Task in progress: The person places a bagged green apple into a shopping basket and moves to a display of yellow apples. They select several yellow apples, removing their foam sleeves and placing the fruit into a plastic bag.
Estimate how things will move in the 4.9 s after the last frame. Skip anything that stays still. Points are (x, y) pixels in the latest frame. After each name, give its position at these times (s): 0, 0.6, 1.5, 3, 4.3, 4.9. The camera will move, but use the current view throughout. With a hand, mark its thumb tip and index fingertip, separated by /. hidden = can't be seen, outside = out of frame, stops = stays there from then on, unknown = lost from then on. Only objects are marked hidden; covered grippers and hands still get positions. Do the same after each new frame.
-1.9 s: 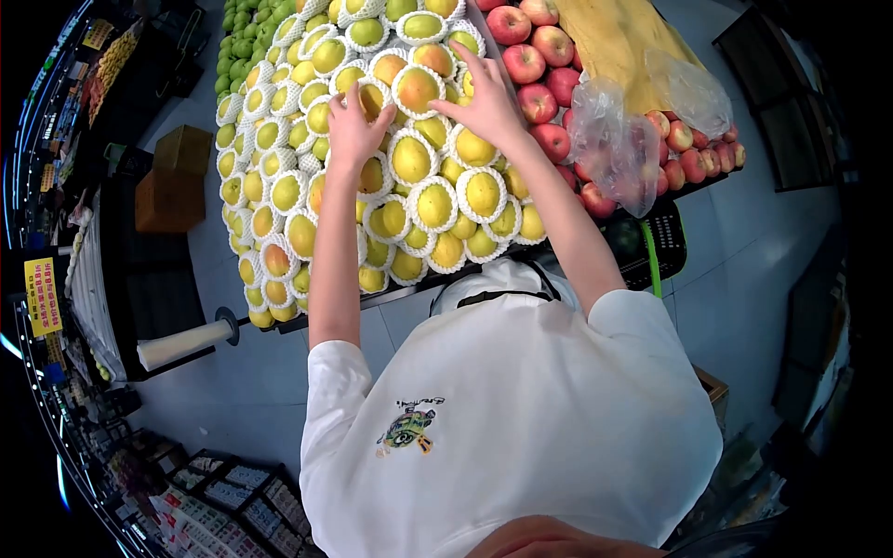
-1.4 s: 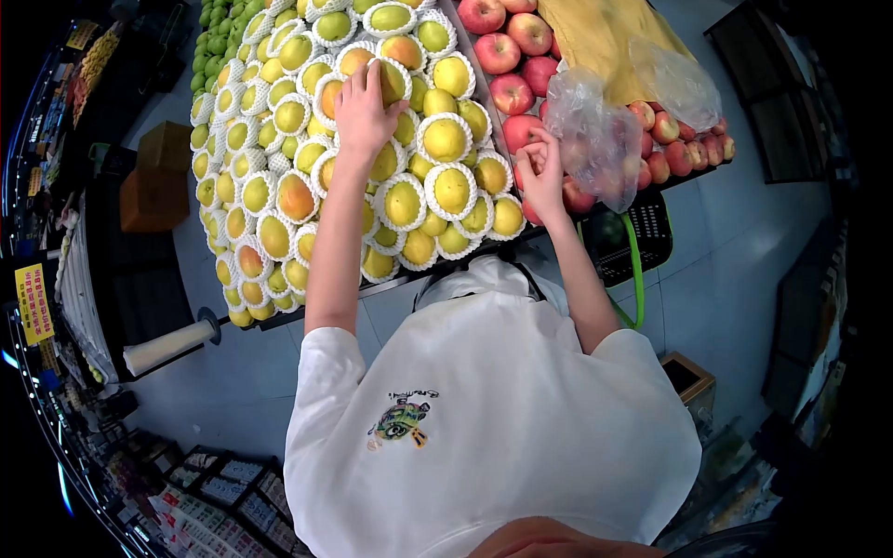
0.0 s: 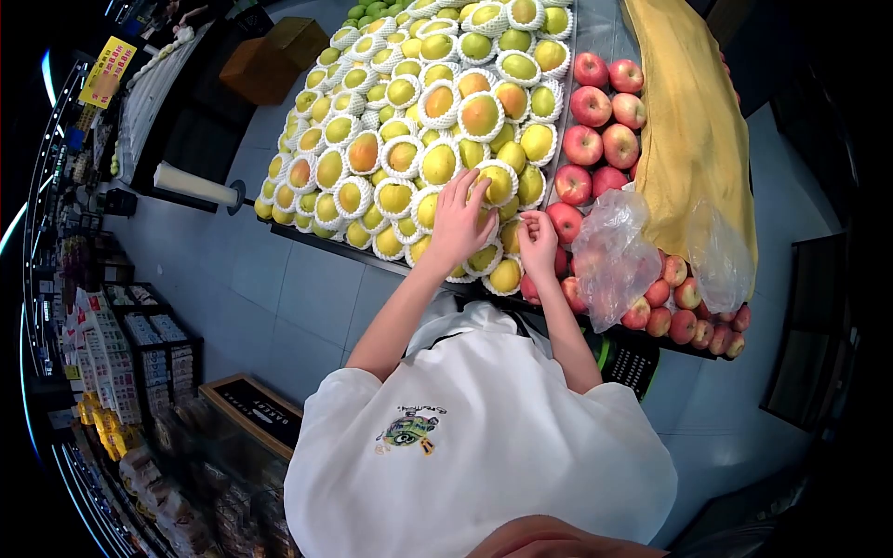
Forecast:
yellow fruit in white foam sleeve: (437, 47) (437, 47) (437, 47) (466, 63) (400, 70) (398, 88)
left hand: (492, 214)/(488, 179) (405, 185)/(395, 163) (398, 190)/(392, 159) (465, 77)/(460, 40) (401, 84)/(396, 52) (394, 105)/(389, 67)

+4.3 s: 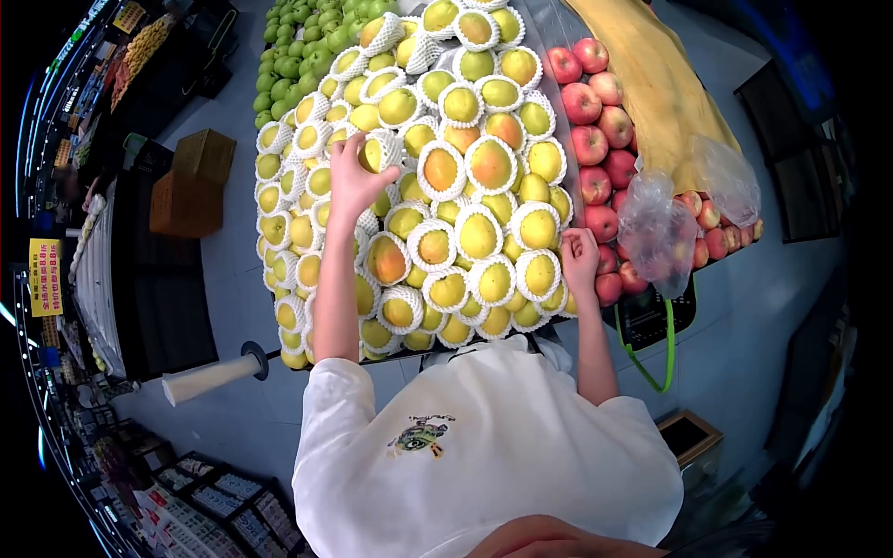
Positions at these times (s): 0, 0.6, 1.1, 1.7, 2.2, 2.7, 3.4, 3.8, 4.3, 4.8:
yellow fruit in white foam sleeve: (375, 152) (382, 173) (386, 173) (385, 175) stops
golden fruit in white foam sleeve: (476, 28) (476, 28) (476, 28) (475, 29) (453, 26) (352, 152) (351, 151) (348, 154) (329, 139) (349, 200)
left hand: (391, 169)/(363, 133) (394, 195)/(363, 155) (393, 198)/(369, 162) (392, 201)/(372, 164) (391, 198)/(368, 163) (404, 221)/(380, 201) (431, 247)/(428, 237) (363, 173)/(341, 150) (343, 154)/(321, 124) (362, 219)/(350, 183)
right hand: (565, 239)/(564, 234) (565, 238)/(565, 234) (565, 236)/(565, 232) (462, 50)/(494, 19) (435, 55)/(453, 13) (364, 159)/(324, 148) (341, 172)/(334, 136) (374, 146)/(372, 129) (387, 195)/(377, 158) (386, 201)/(365, 164)

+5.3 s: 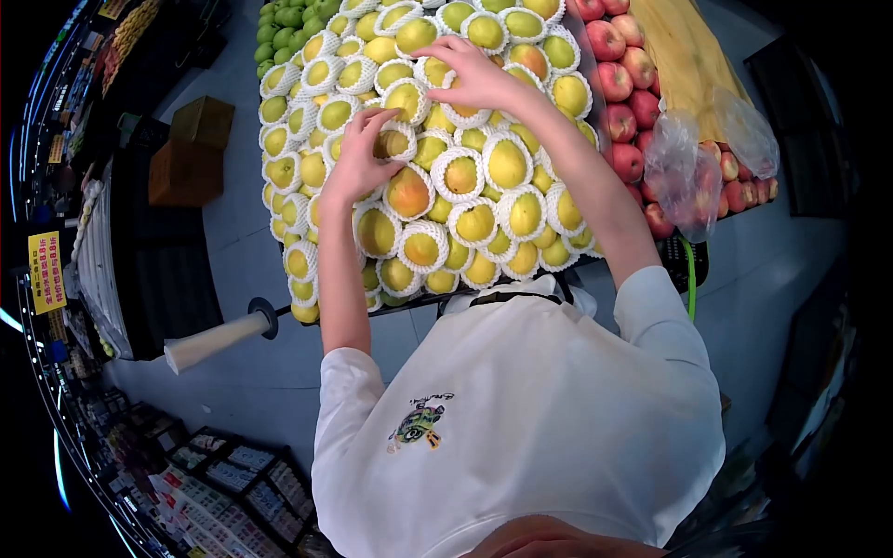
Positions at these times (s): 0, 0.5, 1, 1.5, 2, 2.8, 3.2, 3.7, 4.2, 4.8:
left hand: (400, 165)/(405, 120) (414, 153)/(390, 120) (368, 169)/(343, 145) (369, 215)/(361, 205) (374, 221)/(362, 208) (437, 258)/(422, 240) (456, 254)/(441, 236) (565, 258)/(547, 239) (559, 250)/(544, 235) (555, 248)/(544, 236)
right hand: (432, 96)/(412, 58) (415, 101)/(398, 74) (437, 90)/(426, 63) (550, 146)/(548, 129) (575, 182)/(582, 163) (563, 206)/(579, 180) (587, 206)/(591, 183) (620, 227)/(619, 217) (643, 245)/(641, 240) (638, 249)/(638, 243)

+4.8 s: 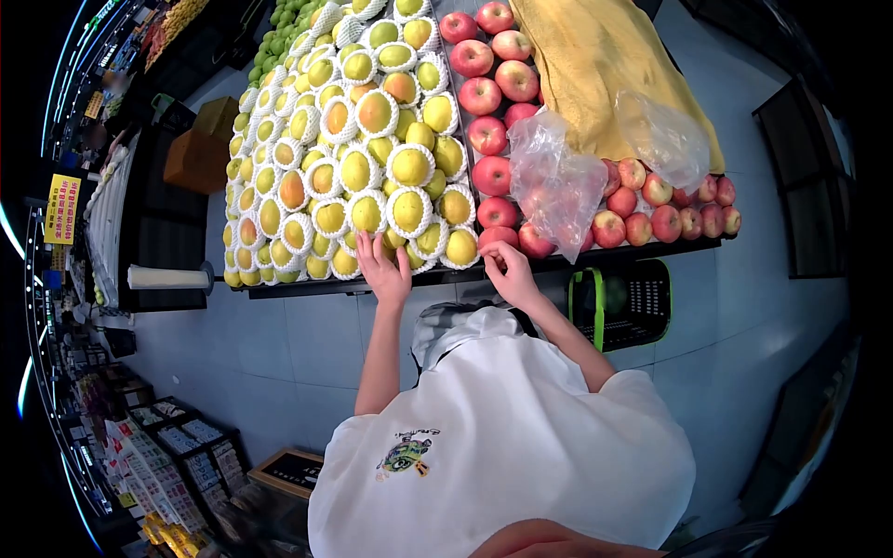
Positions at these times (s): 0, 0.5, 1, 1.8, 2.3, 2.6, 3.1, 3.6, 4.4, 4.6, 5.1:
yellow-green fruit in white foam sleeve: (359, 66) (359, 66) (359, 66) (360, 64) (341, 26) (359, 15) (382, 6) stops
left hand: (400, 248)/(378, 233) (400, 249)/(379, 233) (400, 250)/(380, 233) (379, 75)/(351, 52) (357, 28)/(333, 19) (372, 25)/(350, 8) (390, 19)/outside (373, 18)/(360, 0) (366, 70)/(346, 57) (369, 68)/(344, 47) (375, 161)/(359, 148)

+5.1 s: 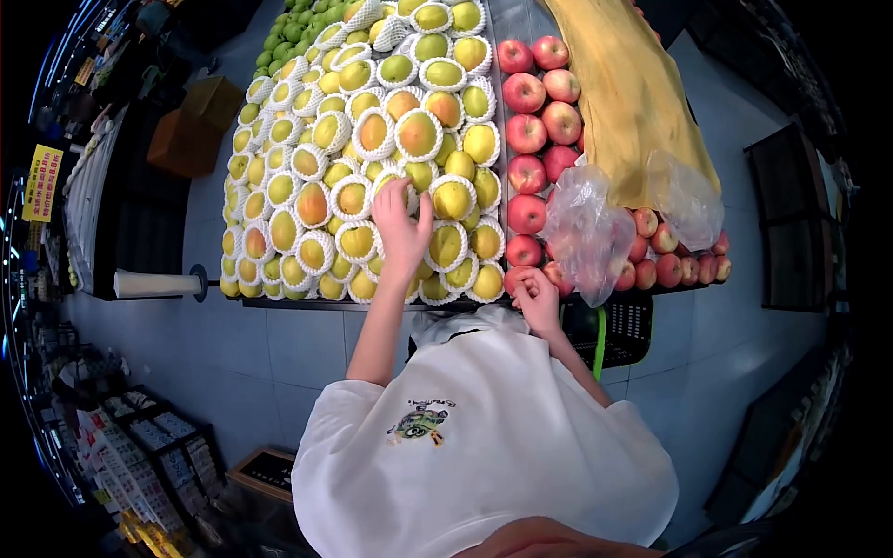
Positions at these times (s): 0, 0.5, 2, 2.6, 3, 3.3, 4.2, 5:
clear plastic bag: (587, 233) (587, 233) (587, 233) (587, 233) (582, 223) (564, 241) (556, 270) (550, 269)
left hand: (423, 194)/(408, 177) (442, 244)/(428, 224) (465, 218)/(461, 186) (469, 220)/(465, 184) (565, 277)/(557, 240) (529, 248)/(525, 227) (555, 282)/(565, 263) (543, 290)/(542, 280)
right hand: (517, 284)/(517, 280) (516, 281)/(516, 277) (482, 319)/(485, 314) (534, 298)/(544, 293) (557, 280)/(573, 250) (536, 307)/(539, 277) (574, 270)/(582, 252) (563, 274)/(557, 265)

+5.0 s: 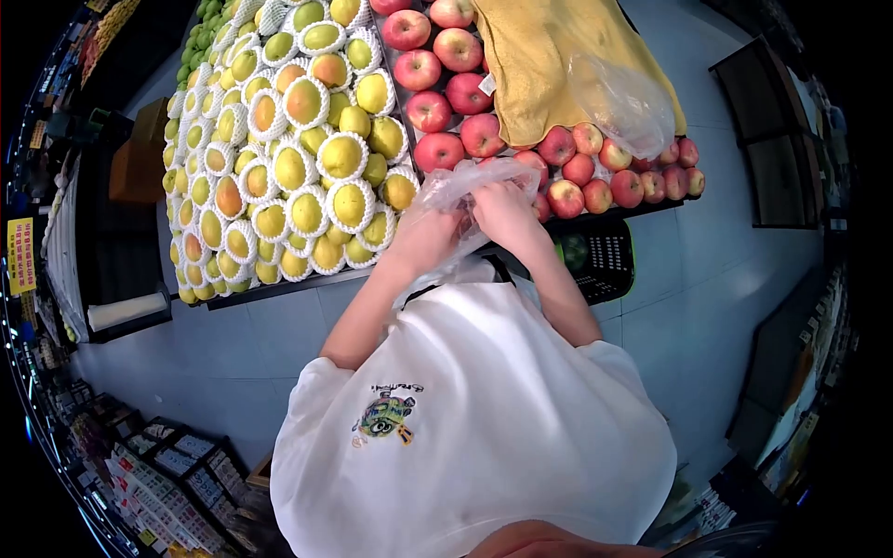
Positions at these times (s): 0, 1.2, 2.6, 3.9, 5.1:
clear plastic bag: (469, 206) (350, 256) (305, 153) (305, 159) (289, 163)
left hand: (459, 230)/(457, 219) (335, 302)/(335, 285) (279, 199)/(273, 146) (270, 165)/(278, 163) (263, 187)/(246, 153)
right hand: (480, 208)/(471, 200) (355, 231)/(355, 220) (325, 146)/(295, 112) (309, 179)/(310, 139) (293, 159)/(295, 129)

